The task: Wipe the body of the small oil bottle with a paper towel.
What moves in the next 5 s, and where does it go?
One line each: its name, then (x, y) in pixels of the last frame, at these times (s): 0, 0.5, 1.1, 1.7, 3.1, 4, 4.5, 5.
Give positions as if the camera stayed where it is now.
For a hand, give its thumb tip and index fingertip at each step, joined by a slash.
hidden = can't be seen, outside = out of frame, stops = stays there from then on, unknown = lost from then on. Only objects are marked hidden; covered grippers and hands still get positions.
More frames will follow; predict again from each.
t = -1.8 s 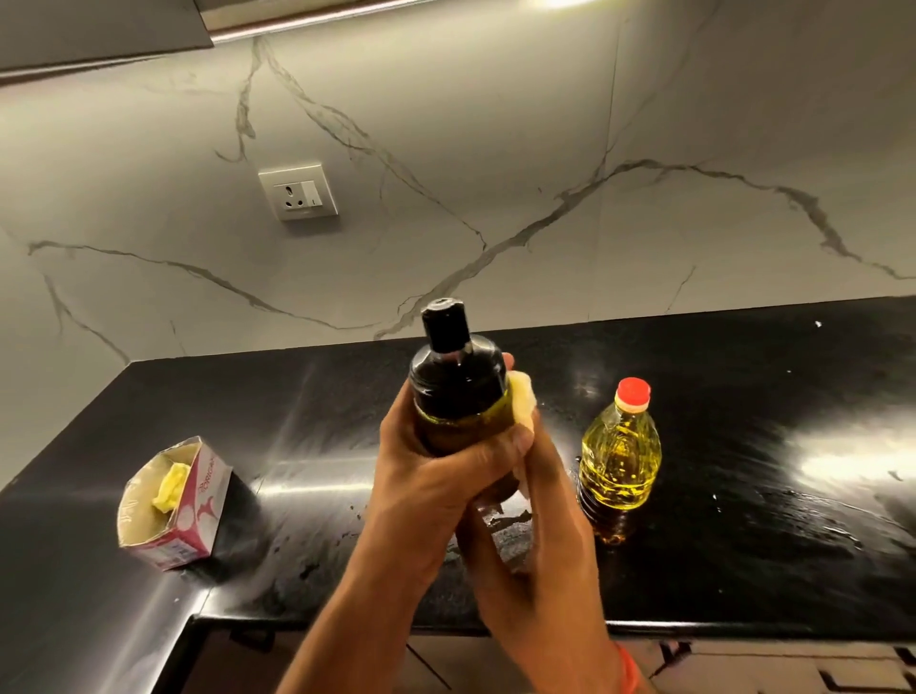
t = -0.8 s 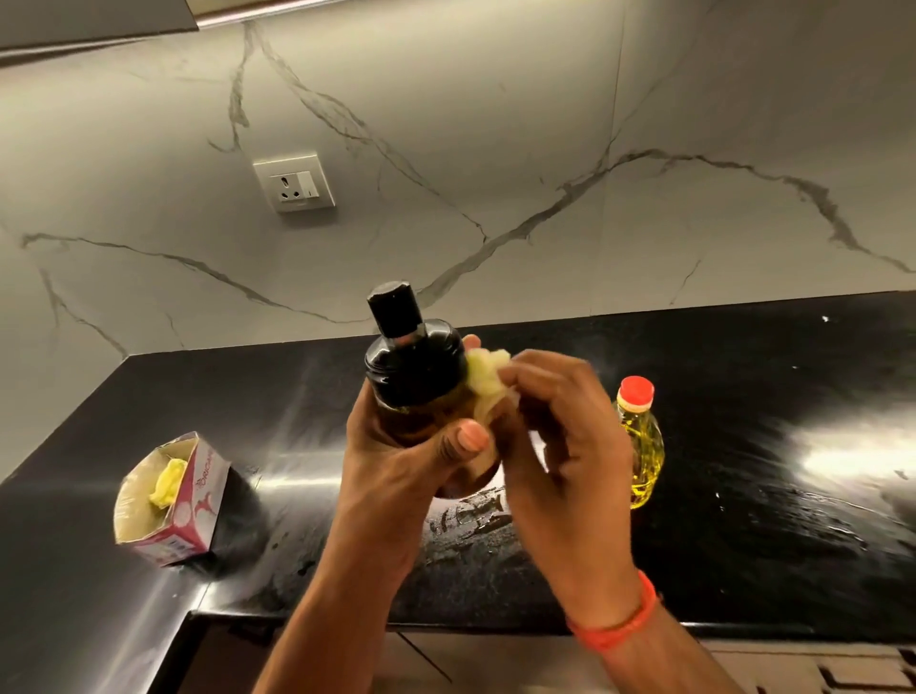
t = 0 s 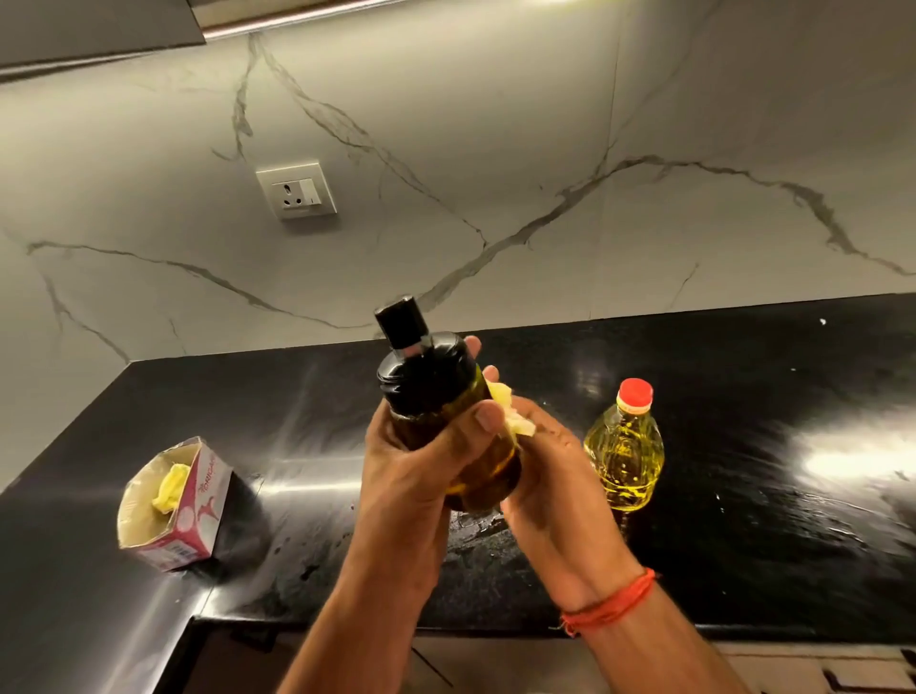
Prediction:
small oil bottle with black cap: (444, 409) (481, 436) (438, 410) (422, 416) (418, 426) (446, 441) (441, 433) (435, 425)
crumpled yellowish paper towel: (507, 409) (540, 437) (473, 509) (478, 445) (484, 468) (506, 432) (503, 398) (505, 408)
left hand: (511, 433)/(474, 347) (514, 457)/(503, 363) (483, 450)/(465, 383) (482, 443)/(456, 401) (480, 471)/(464, 403) (524, 492)/(497, 406) (511, 473)/(493, 408) (503, 470)/(477, 366)
right hand: (498, 407)/(470, 391) (514, 414)/(452, 465) (479, 482)/(455, 491) (501, 426)/(517, 384) (488, 507)/(487, 417) (500, 464)/(513, 374) (506, 428)/(514, 363) (514, 423)/(507, 397)

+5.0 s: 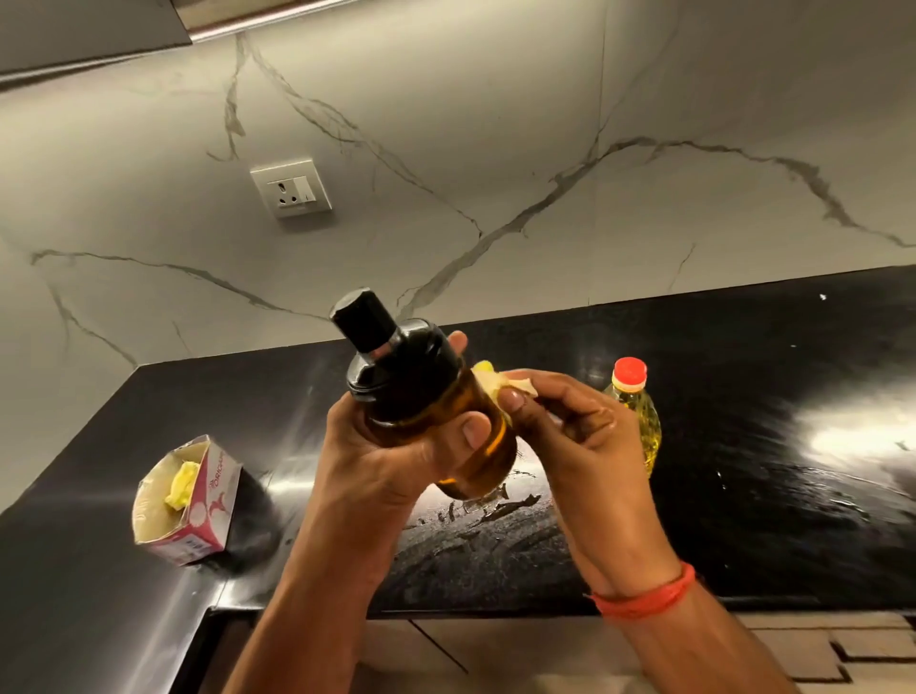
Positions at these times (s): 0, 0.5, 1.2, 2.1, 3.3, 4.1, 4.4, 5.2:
small oil bottle with black cap: (425, 399) (410, 406) (431, 438) (459, 446) (494, 451) (469, 434) (449, 412) (479, 450)
crumpled yellowish paper towel: (498, 386) (511, 443) (528, 376) (478, 386) (473, 352) (502, 379) (458, 438) (502, 360)
left hand: (489, 437)/(466, 344) (473, 439)/(446, 364) (484, 472)/(462, 419) (523, 453)/(470, 369) (555, 471)/(509, 376) (534, 441)/(481, 359) (510, 429)/(469, 364) (551, 473)/(490, 361)
right hand: (507, 401)/(500, 376) (511, 447)/(502, 430) (563, 403)/(532, 349) (480, 410)/(475, 381) (459, 366)/(450, 313) (509, 408)/(504, 368) (478, 459)/(469, 436) (519, 375)/(481, 359)

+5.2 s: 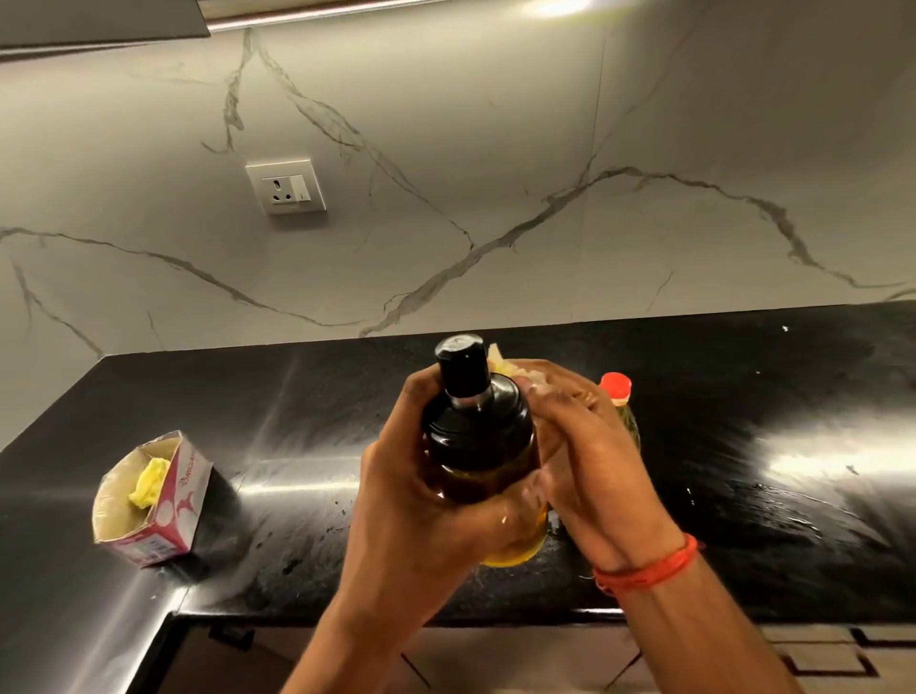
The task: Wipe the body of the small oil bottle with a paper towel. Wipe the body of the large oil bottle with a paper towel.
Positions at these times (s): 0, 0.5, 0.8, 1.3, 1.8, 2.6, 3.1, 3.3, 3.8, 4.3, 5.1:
small oil bottle with black cap: (484, 452) (496, 464) (465, 443) (455, 432) (448, 418) (403, 367) (420, 390) stops
crumpled yellowish paper towel: (505, 368) (498, 351) (519, 399) (504, 411) (506, 412) (517, 482) (535, 491) (542, 494) (558, 502) (661, 437) (631, 431)
large oil bottle with red cap: (623, 419) (623, 419) (623, 419) (623, 419) (623, 419) (623, 419) (623, 419) (623, 419) (623, 419) (623, 419) (656, 436)
left hand: (553, 476)/(500, 367) (557, 500)/(510, 377) (534, 467)/(483, 370) (526, 448)/(478, 356) (507, 441)/(426, 311) (438, 373)/(410, 355) (446, 393)/(418, 377) (446, 394)/(417, 377) (445, 390)/(375, 356) (630, 479)/(588, 381) (641, 487)/(598, 429)
right hand: (520, 383)/(486, 365) (532, 378)/(470, 366) (532, 417)/(516, 380) (515, 424)/(517, 398) (519, 427)/(511, 403) (549, 516)/(526, 485) unknown

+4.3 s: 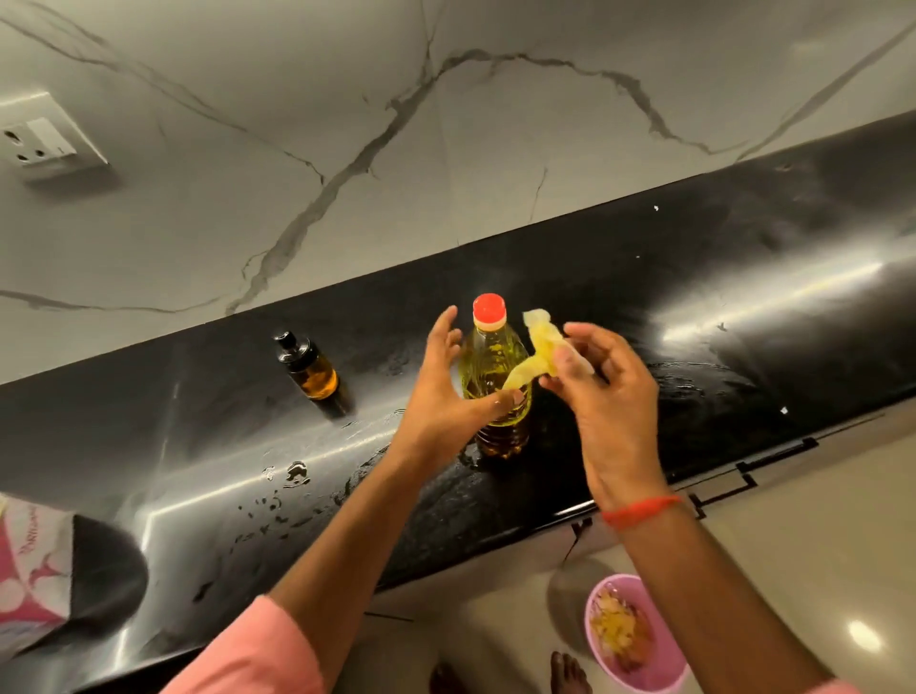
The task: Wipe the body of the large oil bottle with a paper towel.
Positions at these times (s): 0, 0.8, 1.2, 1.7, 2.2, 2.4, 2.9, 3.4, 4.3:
crumpled yellowish paper towel: (542, 351) (517, 350) (479, 344) (455, 271) (394, 246) (401, 270) (433, 292) (371, 272) (403, 307)
large oil bottle with red cap: (495, 381) (491, 376) (490, 364) (476, 374) (451, 384) (417, 375) (395, 370) (359, 340) (328, 287)
left hand: (523, 400)/(465, 308) (539, 403)/(489, 355) (532, 396)/(498, 367) (541, 409)/(489, 366) (517, 418)/(452, 365) (497, 395)/(422, 344) (470, 396)/(398, 336) (439, 359)/(377, 313) (398, 321)/(331, 270)
right hand: (558, 350)/(562, 331) (524, 338)/(520, 325) (490, 365)/(480, 343) (466, 265)/(449, 223) (427, 247)/(420, 215) (439, 312)/(433, 302) (422, 293)/(424, 258) (386, 282)/(366, 216) (403, 305)/(396, 276)

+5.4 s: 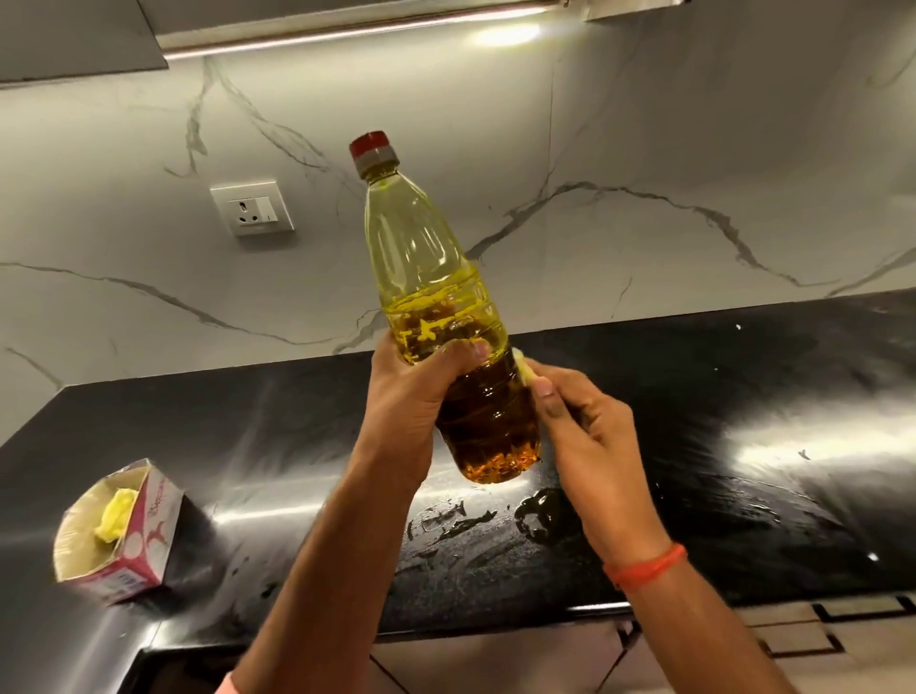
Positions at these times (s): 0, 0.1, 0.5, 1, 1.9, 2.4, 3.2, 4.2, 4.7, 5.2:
crumpled yellowish paper towel: (522, 368) (511, 356) (508, 404) (494, 461) (542, 448) (548, 435) (506, 414) (440, 311) (431, 407) (487, 336)
large oil bottle with red cap: (448, 319) (444, 322) (417, 321) (399, 338) (446, 352) (411, 341) (433, 367) (481, 407) (492, 364) (476, 391)
left hand: (486, 352)/(458, 314) (488, 358)/(461, 319) (464, 353)/(427, 315) (415, 327)/(407, 317) (513, 398)/(436, 339) (474, 380)/(423, 333) (490, 397)/(446, 356) (523, 445)/(469, 393) (487, 420)/(477, 416) (520, 427)/(470, 387)
right hand: (537, 383)/(518, 360) (524, 377)/(505, 341) (518, 420)/(516, 402) (504, 432)/(493, 415) (541, 453)/(530, 419) (550, 441)/(537, 422) (512, 443)/(506, 402) (485, 306)/(465, 293) (437, 466)/(458, 423) (493, 340)/(501, 298)

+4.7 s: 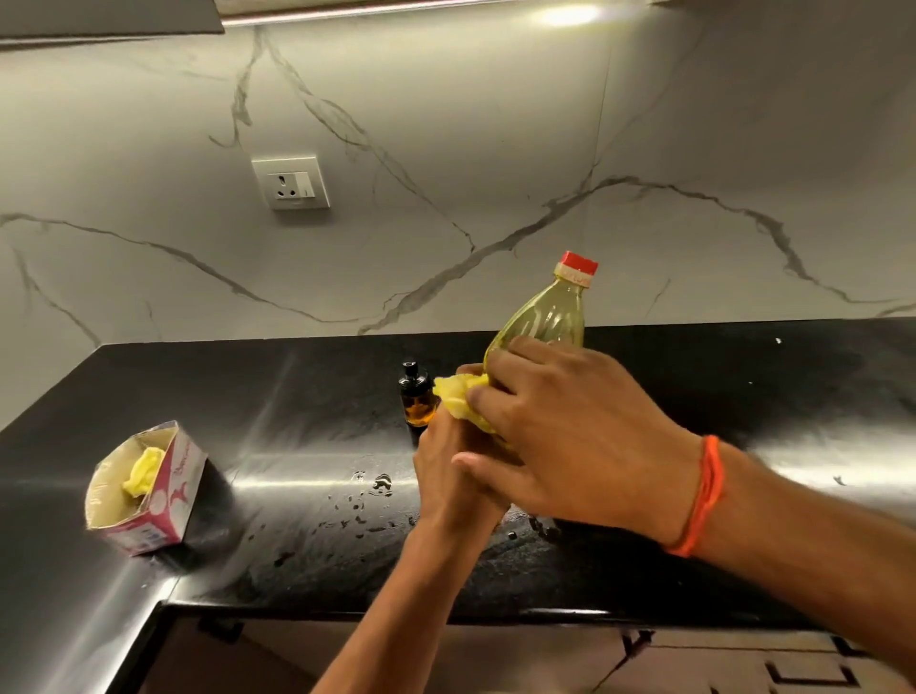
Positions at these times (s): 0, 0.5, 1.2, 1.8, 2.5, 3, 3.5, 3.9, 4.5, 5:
crumpled yellowish paper towel: (462, 396) (525, 329) (554, 398) (534, 370) (544, 440) (540, 434) (544, 418) (454, 403) (534, 371) (487, 430)
large oil bottle with red cap: (527, 358) (506, 384) (456, 326) (436, 320) (424, 292) (413, 279) (401, 275) (422, 309) (421, 309) (414, 262)
left hand: (517, 415)/(506, 410) (549, 425)/(500, 379) (491, 342)/(470, 314) (482, 336)/(451, 309) (476, 306)/(438, 280) (464, 304)/(426, 273) (462, 308)/(412, 267) (487, 339)/(441, 308) (477, 342)/(432, 301) (455, 271)/(439, 252)
right hand: (464, 457)/(487, 416) (531, 333)/(543, 290) (544, 412)/(534, 391) (538, 376)/(533, 355) (509, 446)/(507, 428) (506, 426)/(509, 410) (522, 431)/(525, 413) (483, 413)/(481, 375) (531, 376)/(522, 361) (466, 405)/(446, 380)

